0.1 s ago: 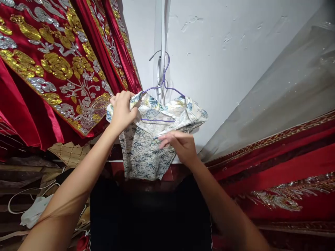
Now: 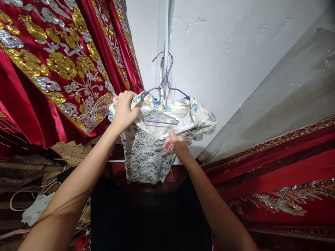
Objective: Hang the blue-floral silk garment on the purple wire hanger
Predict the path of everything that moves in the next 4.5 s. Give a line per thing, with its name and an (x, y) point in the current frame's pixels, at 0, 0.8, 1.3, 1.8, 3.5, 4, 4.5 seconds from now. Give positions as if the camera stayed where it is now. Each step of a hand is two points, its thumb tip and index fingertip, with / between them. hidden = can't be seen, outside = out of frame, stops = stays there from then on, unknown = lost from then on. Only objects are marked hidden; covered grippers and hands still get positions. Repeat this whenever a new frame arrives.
blue-floral silk garment: (153, 139) (159, 136) (172, 135) (167, 132) (168, 135) (177, 134) (159, 168)
left hand: (137, 109)/(138, 103) (144, 117)/(142, 101) (160, 161)/(160, 155) (161, 160)/(161, 161) (112, 109)/(118, 109) (145, 147)/(146, 149) (160, 146)/(162, 150)
right hand: (168, 131)/(164, 149) (159, 146)/(159, 154) (158, 158)/(159, 166) (167, 133)/(166, 137) (161, 149)/(161, 156) (177, 151)/(177, 157) unknown

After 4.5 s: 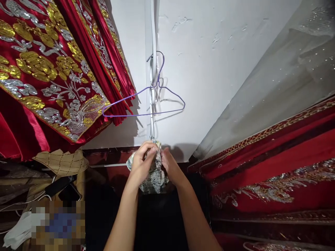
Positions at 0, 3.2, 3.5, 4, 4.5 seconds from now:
blue-floral silk garment: (154, 171) (171, 128) (161, 154) (115, 182) (155, 133)
purple wire hanger: (156, 91) (179, 66) (143, 103) (132, 118) (146, 77)
left hand: (155, 148)/(157, 151) (126, 84)/(128, 76) (151, 101)/(144, 102) (139, 94)/(131, 119) (114, 97)/(116, 94)

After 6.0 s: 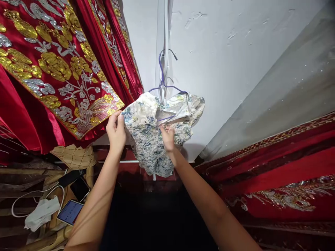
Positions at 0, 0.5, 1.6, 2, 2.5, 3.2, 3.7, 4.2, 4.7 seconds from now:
blue-floral silk garment: (158, 132) (160, 131) (178, 136) (172, 133) (160, 132) (161, 131) (161, 131) (165, 135) (163, 138)
left hand: (123, 115)/(125, 113) (125, 122)/(127, 117) (165, 155)/(173, 156) (167, 162)/(173, 160) (160, 162)/(152, 156) (163, 161)/(154, 156) (171, 157)/(158, 151) (160, 95)/(147, 83) (169, 109)/(162, 99)

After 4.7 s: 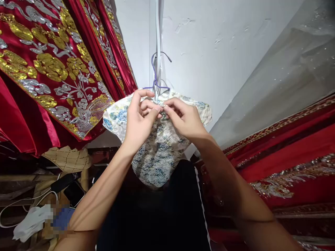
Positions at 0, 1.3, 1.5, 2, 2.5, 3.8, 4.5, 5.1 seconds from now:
blue-floral silk garment: (158, 136) (165, 132) (168, 133) (180, 129) (157, 147) (154, 151) (156, 141) (160, 147)
left hand: (162, 108)/(156, 98) (155, 148)/(156, 143) (148, 136)/(145, 137) (136, 105)/(137, 104) (127, 121)/(128, 122) (132, 146)/(119, 152) (110, 134)/(110, 138) (123, 108)/(128, 108)
right hand: (167, 110)/(163, 107) (202, 74)/(202, 85) (206, 86)/(219, 94) (236, 98)/(258, 102) unknown

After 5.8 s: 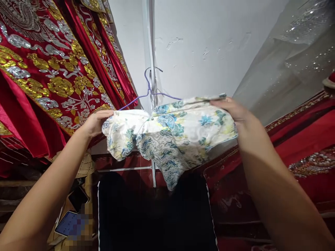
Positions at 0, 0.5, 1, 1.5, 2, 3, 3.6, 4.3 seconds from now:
blue-floral silk garment: (170, 136) (169, 134) (168, 132) (131, 192) (146, 144) (148, 145) (151, 146) (152, 145)
purple wire hanger: (151, 96) (148, 93) (146, 90) (117, 130) (166, 86) (154, 100) stops

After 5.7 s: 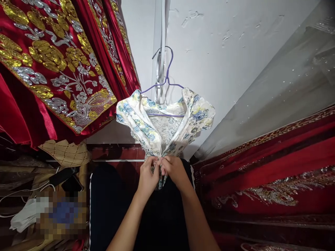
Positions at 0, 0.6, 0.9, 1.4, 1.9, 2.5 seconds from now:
blue-floral silk garment: (163, 129) (161, 126) (162, 131) (156, 131) (161, 166) (151, 148)
left hand: (158, 163)/(159, 162) (160, 148)/(162, 147) (168, 98)/(169, 100) (118, 121)/(118, 123) (170, 134)/(170, 135) (130, 145)/(130, 146)
right hand: (161, 158)/(160, 164) (175, 96)/(171, 101) (170, 104)/(170, 112) (160, 139)/(158, 145) (171, 136)/(158, 142) (167, 112)/(166, 113)

